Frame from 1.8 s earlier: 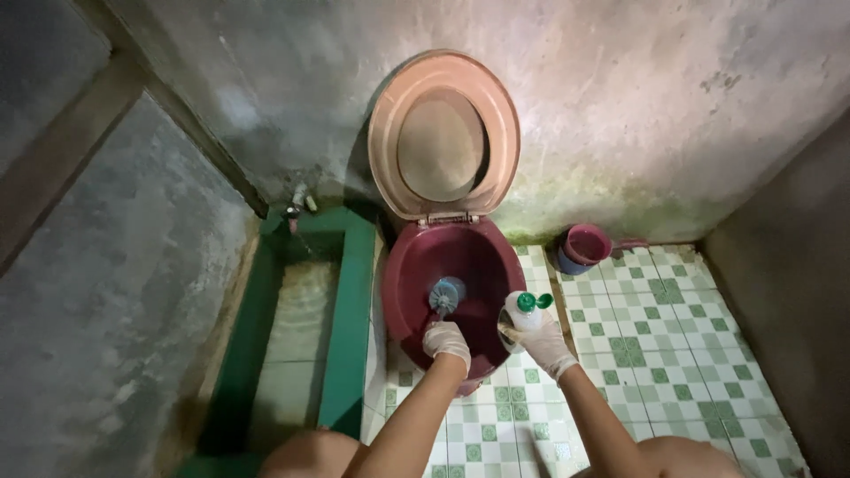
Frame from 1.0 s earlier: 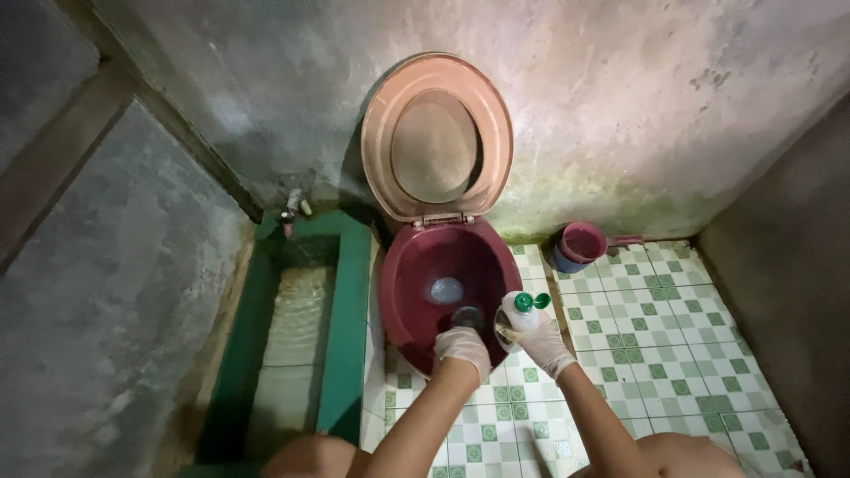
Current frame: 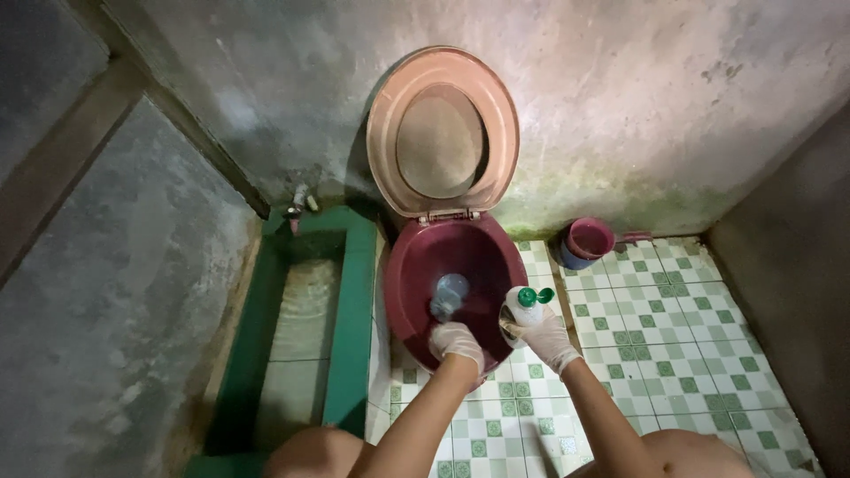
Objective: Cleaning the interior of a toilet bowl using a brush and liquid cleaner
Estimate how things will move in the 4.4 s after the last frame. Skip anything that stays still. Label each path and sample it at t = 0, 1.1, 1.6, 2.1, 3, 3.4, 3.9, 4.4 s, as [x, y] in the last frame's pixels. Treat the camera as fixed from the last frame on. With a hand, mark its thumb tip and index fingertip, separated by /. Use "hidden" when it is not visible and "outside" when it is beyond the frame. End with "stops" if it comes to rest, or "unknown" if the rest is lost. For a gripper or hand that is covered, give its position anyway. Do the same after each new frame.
toilet brush with blue bristles: [444, 309] [464, 298] [474, 307] [471, 317] [453, 301] [462, 302] [463, 316] [468, 327]
left hand: [464, 353]/[459, 340] [462, 336]/[459, 335] [470, 336]/[472, 336] [470, 357]/[468, 345] [472, 349]/[467, 339] [474, 357]/[468, 344] [472, 367]/[470, 356] [477, 369]/[476, 361]

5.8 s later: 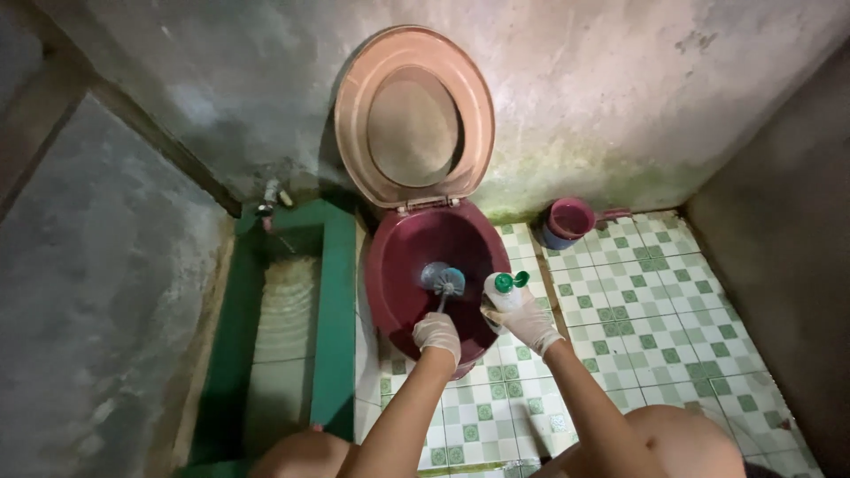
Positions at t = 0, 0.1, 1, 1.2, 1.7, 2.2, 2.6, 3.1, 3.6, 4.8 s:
toilet brush with blue bristles: [448, 288] [440, 291] [454, 294] [431, 288] [444, 294] [428, 318] [435, 311] [437, 308] [435, 305] [424, 299]
white cleaner bottle with green flip cap: [501, 299] [500, 301] [496, 298] [500, 299] [504, 299] [503, 301] [495, 306] [468, 274] [472, 231] [518, 288]
left hand: [438, 326]/[434, 326] [444, 340]/[435, 331] [441, 336]/[442, 330] [439, 343]/[422, 326] [439, 335]/[431, 334] [415, 373]/[416, 366] [424, 361]/[423, 354] [434, 356]/[430, 349] [431, 361]/[424, 353] [432, 350]/[424, 337]
right hand: [472, 309]/[498, 274] [474, 311]/[498, 277] [470, 308]/[489, 281] [477, 309]/[496, 280] [480, 308]/[499, 277] [490, 303]/[489, 281] [456, 299]/[472, 284] [440, 274]/[457, 266] [435, 228]/[448, 214] [517, 307]/[509, 302]

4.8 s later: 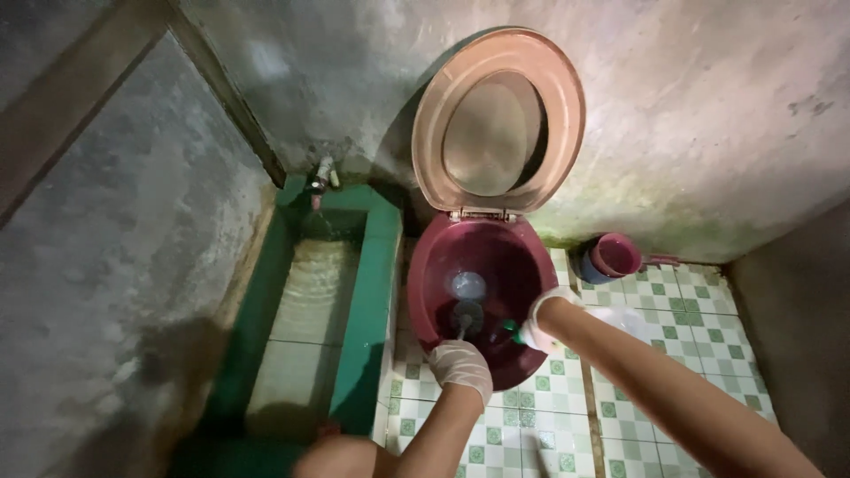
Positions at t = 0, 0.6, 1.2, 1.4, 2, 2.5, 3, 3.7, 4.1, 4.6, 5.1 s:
toilet brush with blue bristles: [466, 319] [468, 320] [473, 345] [477, 325] [482, 305] [487, 322] [497, 337] [483, 307] [498, 318] [504, 321] [505, 335]
white cleaner bottle with green flip cap: [564, 327] [518, 279] [561, 330] [573, 334] [566, 331] stops
left hand: [468, 375]/[459, 359] [466, 359]/[462, 355] [453, 392]/[458, 384] [450, 366]/[456, 368] [459, 361]/[462, 357] [460, 362]/[461, 368] [493, 397]/[484, 382] [466, 360]/[456, 346] [477, 382]/[468, 361] [480, 363]/[479, 363] [474, 382]/[478, 380]
right hand: [562, 347]/[551, 338] [495, 278]/[514, 254] [542, 328]/[558, 314] [549, 325]/[571, 305] [546, 329]/[564, 314] [537, 326]/[562, 314] [538, 328]/[560, 313] [540, 333]/[564, 317] [536, 329]/[560, 314] [540, 325]/[560, 311] [550, 335]/[558, 315]

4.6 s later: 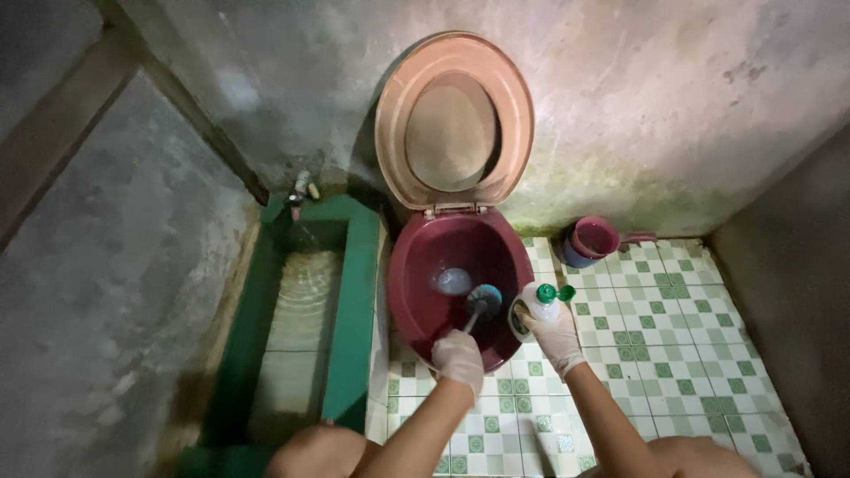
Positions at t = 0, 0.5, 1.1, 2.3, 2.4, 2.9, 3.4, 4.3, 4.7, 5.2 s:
toilet brush with blue bristles: [481, 305] [480, 318] [472, 313] [454, 294] [445, 295] [450, 293] [457, 292] [477, 312] [449, 300] [446, 305]
left hand: [461, 347]/[461, 348] [454, 364]/[459, 363] [462, 363]/[465, 361] [440, 338]/[442, 339] [438, 331]/[438, 335] [440, 327]/[437, 332] [440, 331]/[438, 329] [465, 379]/[463, 365] [445, 359]/[446, 353] [454, 349]/[448, 343]

